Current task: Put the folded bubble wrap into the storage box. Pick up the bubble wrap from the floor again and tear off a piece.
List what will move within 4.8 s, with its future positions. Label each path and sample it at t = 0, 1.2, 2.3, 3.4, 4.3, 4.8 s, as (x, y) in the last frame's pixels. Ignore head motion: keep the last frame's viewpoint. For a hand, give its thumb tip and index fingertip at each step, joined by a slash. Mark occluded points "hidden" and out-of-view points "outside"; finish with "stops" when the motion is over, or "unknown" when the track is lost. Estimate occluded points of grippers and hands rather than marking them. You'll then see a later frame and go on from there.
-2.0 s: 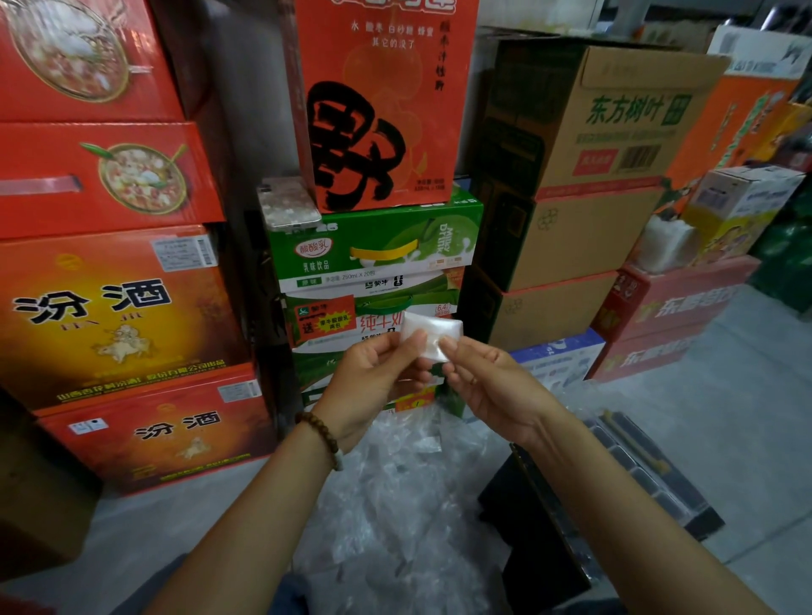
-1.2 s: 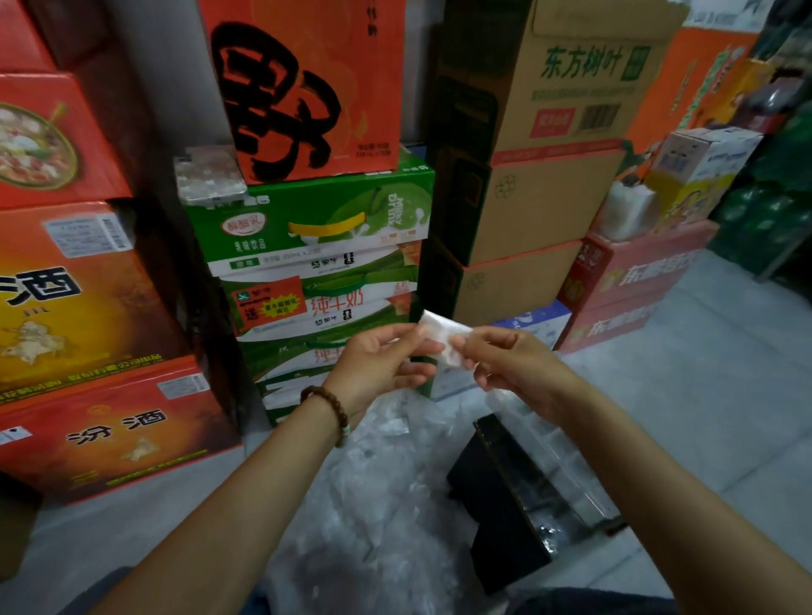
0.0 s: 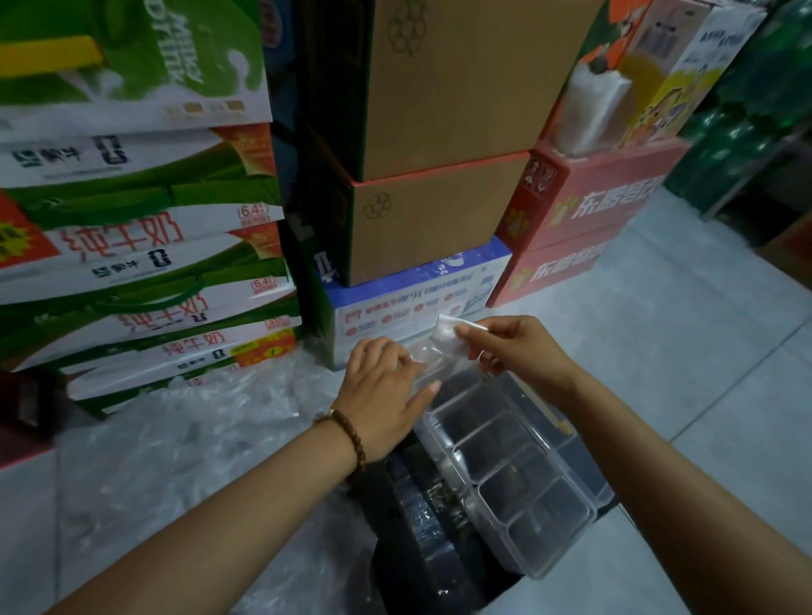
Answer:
small folded plastic wrap square: (452, 334) (443, 336) (424, 361) stops
clear compartment storage box: (501, 463) (501, 462) (495, 468) (502, 441) stops
translucent plastic wrap sheet: hidden hidden hidden hidden (196, 339) outside
left hand: (439, 372)/(431, 352) (428, 375)/(426, 365) (423, 370)/(430, 344) (194, 437)/(182, 403) (207, 336)/(200, 315) outside
right hand: (460, 326)/(458, 340) (453, 329)/(448, 340) (428, 380)/(426, 354) (267, 413)/(291, 414) (201, 238)/(195, 248) (156, 129)/(280, 165)

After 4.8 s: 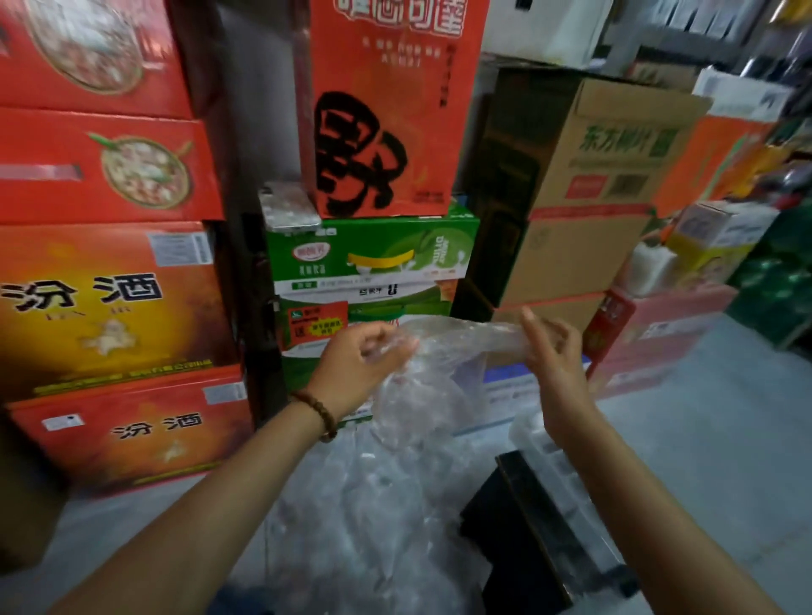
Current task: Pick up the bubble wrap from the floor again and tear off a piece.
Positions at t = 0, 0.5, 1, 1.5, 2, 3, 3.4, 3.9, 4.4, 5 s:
translucent plastic wrap sheet: (434, 374) (435, 389) (421, 410) (442, 379) (435, 398) (431, 400) (434, 416) (406, 403) (368, 381) (369, 385)
left hand: (416, 342)/(414, 348) (397, 338)/(395, 344) (424, 355)/(420, 336) (381, 326)/(384, 325) (396, 339)/(400, 344) (380, 326)/(380, 343) (404, 350)/(406, 356) (394, 332)/(396, 347) (291, 305)/(298, 331) (286, 310)/(303, 328)
right hand: (520, 314)/(528, 318) (514, 329)/(529, 367) (447, 381)/(437, 381) (471, 344)/(464, 349) (476, 333)/(466, 329) (486, 330)/(482, 356) (468, 337)/(461, 349) (414, 390)/(416, 389) (456, 371)/(457, 370) (469, 364)/(486, 391)

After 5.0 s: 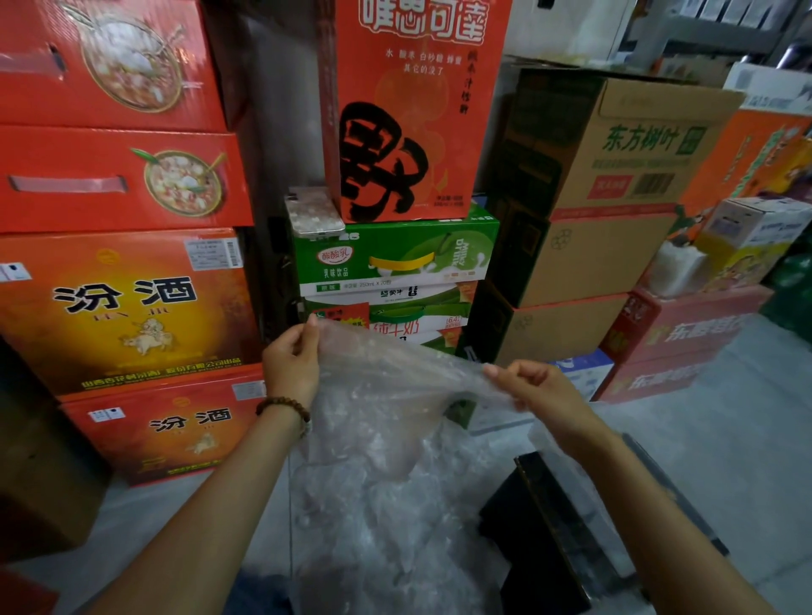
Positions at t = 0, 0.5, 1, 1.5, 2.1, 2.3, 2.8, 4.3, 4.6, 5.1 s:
translucent plastic wrap sheet: (391, 387) (402, 374) (390, 385) (382, 361) (360, 351) (359, 342) (382, 363) (421, 433) (419, 424) (437, 414)
left hand: (311, 313)/(327, 331) (328, 304)/(343, 319) (343, 305)/(358, 321) (333, 310)/(340, 340) (306, 301)/(325, 323) (276, 302)/(294, 316) (289, 308)/(300, 338) (367, 321)/(380, 327) (367, 318)/(381, 335) (396, 336)/(396, 361)
right hand: (489, 367)/(505, 394) (504, 355)/(521, 378) (439, 366)/(441, 384) (424, 365)/(435, 359) (426, 382)/(426, 395) (472, 367)/(467, 378) (501, 365)/(494, 376) (477, 345)/(477, 388) (476, 344)/(460, 383) (484, 341)/(463, 356)

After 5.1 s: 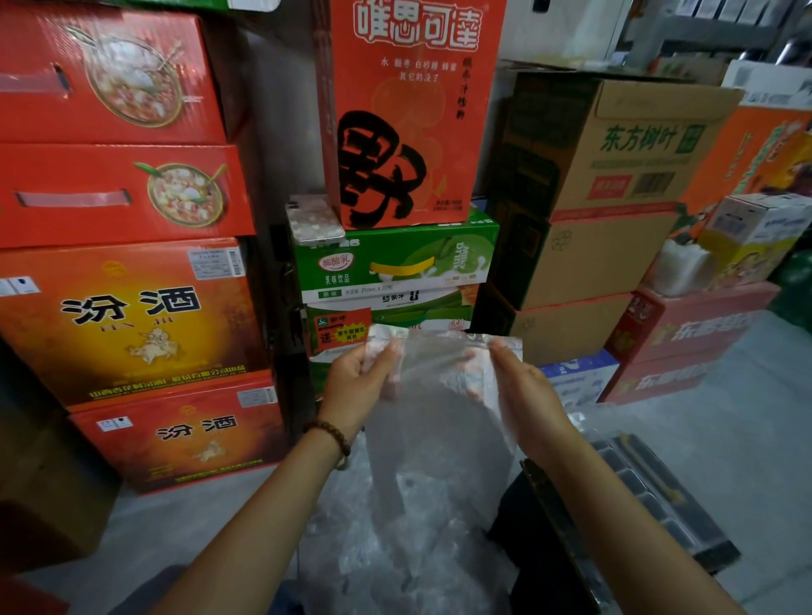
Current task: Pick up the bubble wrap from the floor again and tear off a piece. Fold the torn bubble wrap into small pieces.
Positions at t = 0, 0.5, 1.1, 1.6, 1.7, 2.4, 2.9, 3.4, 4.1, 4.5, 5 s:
translucent plastic wrap sheet: (439, 418) (436, 421) (438, 411) (431, 410) (433, 411) (425, 416) (434, 403) (436, 405) (470, 383) (469, 382) (459, 366)
left hand: (396, 341)/(397, 367) (357, 328)/(364, 341) (419, 346)/(433, 338) (421, 354)/(432, 353) (421, 356)/(432, 355) (428, 380)/(432, 368) (416, 360)/(428, 352) (406, 343)/(413, 342) (429, 382)/(441, 444) (455, 375)/(471, 381) (402, 354)/(389, 357)
right hand: (485, 345)/(464, 360) (492, 347)/(463, 348) (446, 352)/(415, 346) (458, 341)/(431, 332) (459, 340)/(431, 331) (466, 351)/(456, 364) (465, 346)/(456, 343) (449, 357)/(438, 370) (536, 319)/(495, 324) (522, 318)/(476, 326) (543, 316)/(514, 311)

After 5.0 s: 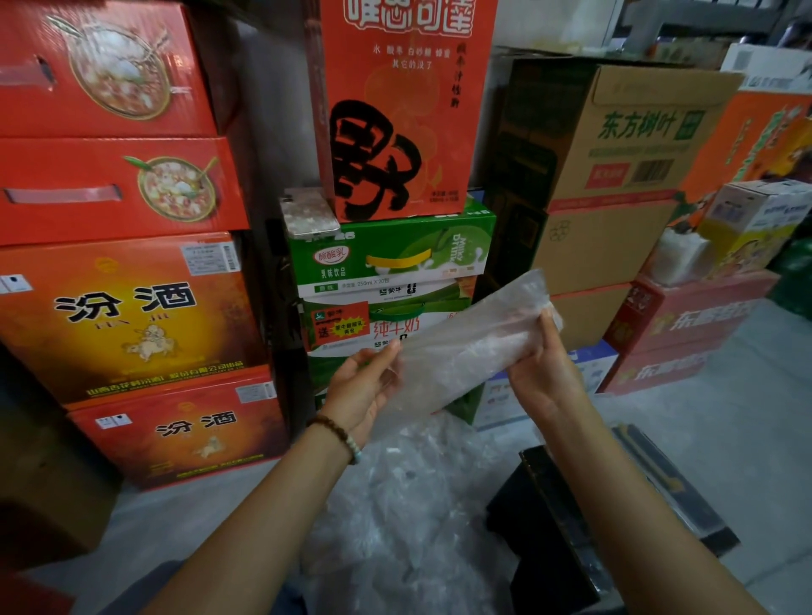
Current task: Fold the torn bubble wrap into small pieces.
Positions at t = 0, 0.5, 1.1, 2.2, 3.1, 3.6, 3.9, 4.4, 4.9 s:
translucent plastic wrap sheet: (457, 358) (452, 377) (441, 399) (423, 379) (438, 389) (430, 392) (425, 401) (419, 392) (430, 384)
left hand: (399, 346)/(386, 350) (439, 372)/(431, 368) (419, 365)/(434, 381) (416, 345)/(421, 347) (414, 356)/(404, 318) (408, 360)/(408, 341) (401, 360)/(403, 352) (395, 330)/(398, 346) (413, 346)/(397, 377)
right hand: (541, 307)/(512, 302) (514, 318)/(482, 319) (513, 319)/(508, 342) (447, 356)/(443, 367) (456, 346)/(457, 335) (451, 359)/(446, 341) (449, 359)/(448, 352) (453, 340)/(452, 354) (450, 332)/(445, 367)

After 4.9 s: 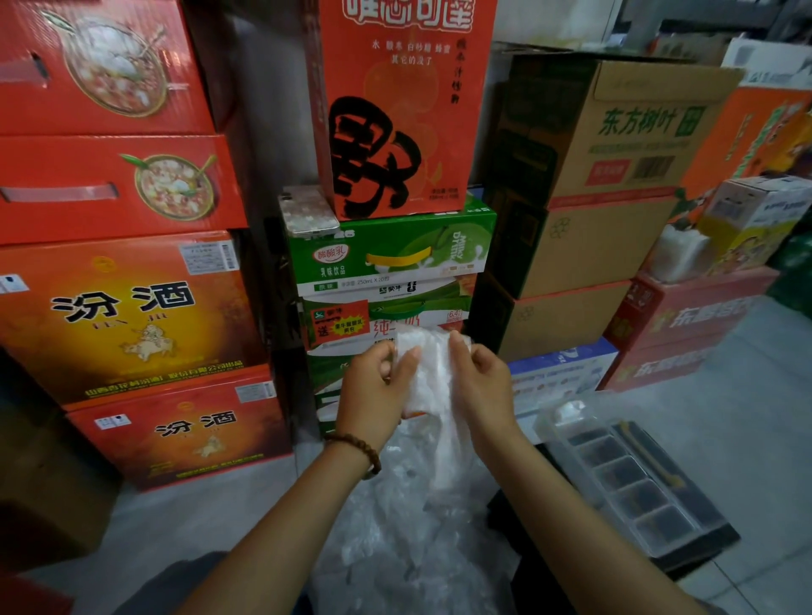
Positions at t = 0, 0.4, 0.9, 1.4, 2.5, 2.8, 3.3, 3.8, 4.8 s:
translucent plastic wrap sheet: (431, 383) (421, 379) (421, 392) (420, 378) (401, 343) (432, 356) (427, 364) (412, 370) (416, 365)
left hand: (414, 345)/(399, 376) (413, 325)/(412, 344) (398, 320)/(397, 360) (370, 310)/(392, 340) (376, 320)/(388, 343) (401, 317)/(378, 303) (408, 335)/(405, 323) (401, 339)/(401, 341) (438, 383)/(425, 354)
right hand: (452, 331)/(447, 366) (446, 323)/(439, 349) (430, 332)/(424, 340) (465, 316)/(463, 359) (410, 352)/(405, 355) (435, 339)/(423, 345) (436, 343)/(410, 347) (441, 344)/(436, 343) (447, 332)/(431, 349)

